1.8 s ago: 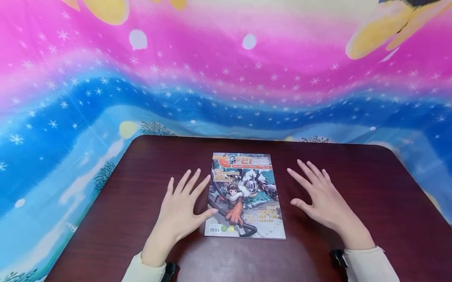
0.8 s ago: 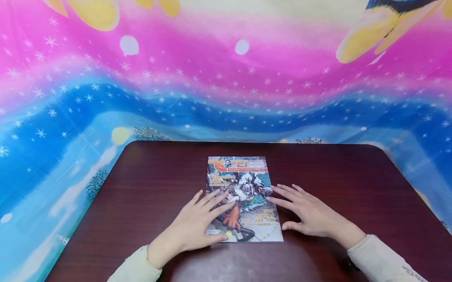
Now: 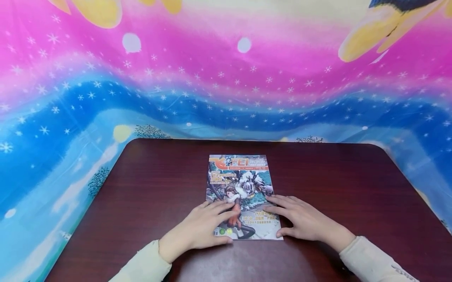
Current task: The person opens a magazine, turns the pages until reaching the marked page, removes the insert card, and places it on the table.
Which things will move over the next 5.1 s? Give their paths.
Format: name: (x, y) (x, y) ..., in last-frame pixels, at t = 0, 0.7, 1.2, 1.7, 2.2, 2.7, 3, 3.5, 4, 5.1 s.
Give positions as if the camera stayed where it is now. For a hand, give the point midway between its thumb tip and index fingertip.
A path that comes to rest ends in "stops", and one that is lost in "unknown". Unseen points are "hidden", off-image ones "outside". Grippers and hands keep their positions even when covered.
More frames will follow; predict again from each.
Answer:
illustrated magazine: (242, 196) (242, 196) (240, 197) (240, 196) (240, 195) (240, 196) (240, 196) (240, 197) (232, 196) (208, 195)
left hand: (238, 226) (237, 229) (239, 228) (255, 224) (264, 222) (265, 221) (265, 215) (246, 197) (195, 195) (139, 215)
right hand: (271, 223) (270, 222) (266, 218) (268, 216) (269, 212) (268, 212) (270, 208) (281, 199) (283, 213) (282, 224)

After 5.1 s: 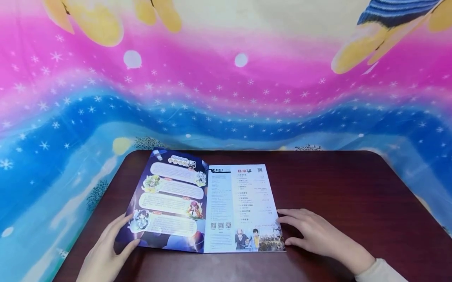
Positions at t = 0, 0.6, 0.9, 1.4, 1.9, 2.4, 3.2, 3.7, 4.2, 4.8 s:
left hand: (138, 228) (140, 239) (141, 238) (143, 239) (144, 240) (144, 238) (182, 228) (210, 220) (244, 222) (266, 223)
right hand: (284, 234) (277, 232) (277, 233) (277, 233) (276, 232) (276, 229) (273, 223) (272, 220) (270, 218) (268, 214)

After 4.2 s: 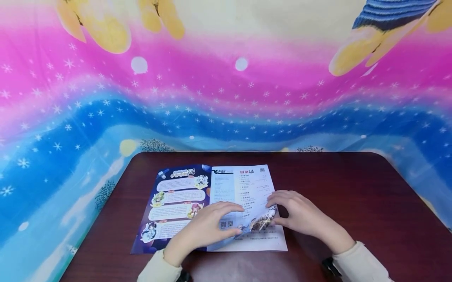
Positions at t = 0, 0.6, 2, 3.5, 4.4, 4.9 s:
left hand: (245, 221) (266, 221) (213, 201) (149, 221) (148, 235) (152, 238)
right hand: (271, 217) (269, 213) (279, 216) (285, 228) (280, 228) (279, 229)

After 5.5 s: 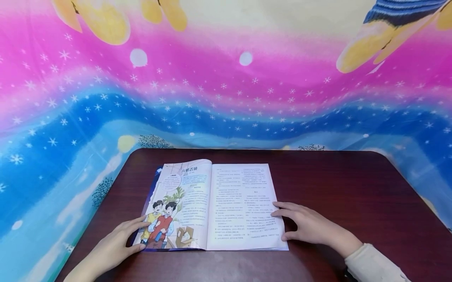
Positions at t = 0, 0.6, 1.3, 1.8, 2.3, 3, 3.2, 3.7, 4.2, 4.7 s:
left hand: (151, 237) (151, 236) (172, 223) (209, 221) (253, 217) (258, 208) (251, 205) (218, 196) (183, 196) (161, 206)
right hand: (280, 228) (279, 225) (274, 216) (272, 209) (268, 205) (266, 201) (267, 198) (276, 202) (283, 211) (284, 219)

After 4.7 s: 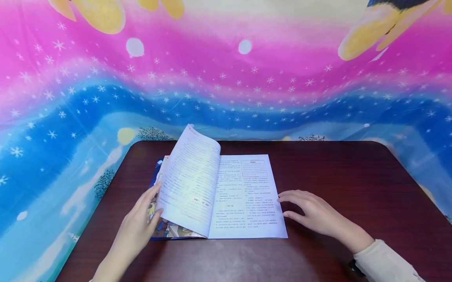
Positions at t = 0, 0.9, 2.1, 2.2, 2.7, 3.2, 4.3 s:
left hand: (162, 198) (153, 220) (150, 225) (150, 225) (150, 225) (153, 218) (214, 212)
right hand: (284, 209) (282, 219) (280, 220) (280, 219) (276, 212) (273, 207) (270, 202)

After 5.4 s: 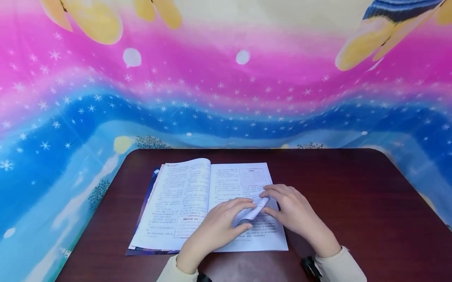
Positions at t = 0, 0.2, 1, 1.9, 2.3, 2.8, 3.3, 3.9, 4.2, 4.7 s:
left hand: (257, 216) (257, 217) (218, 208) (153, 208) (138, 223) (135, 220) (150, 218) (165, 212) (171, 209) (192, 212)
right hand: (264, 205) (264, 204) (281, 196) (283, 203) (283, 205) (285, 203) (284, 211) (277, 226) (276, 227) (272, 220)

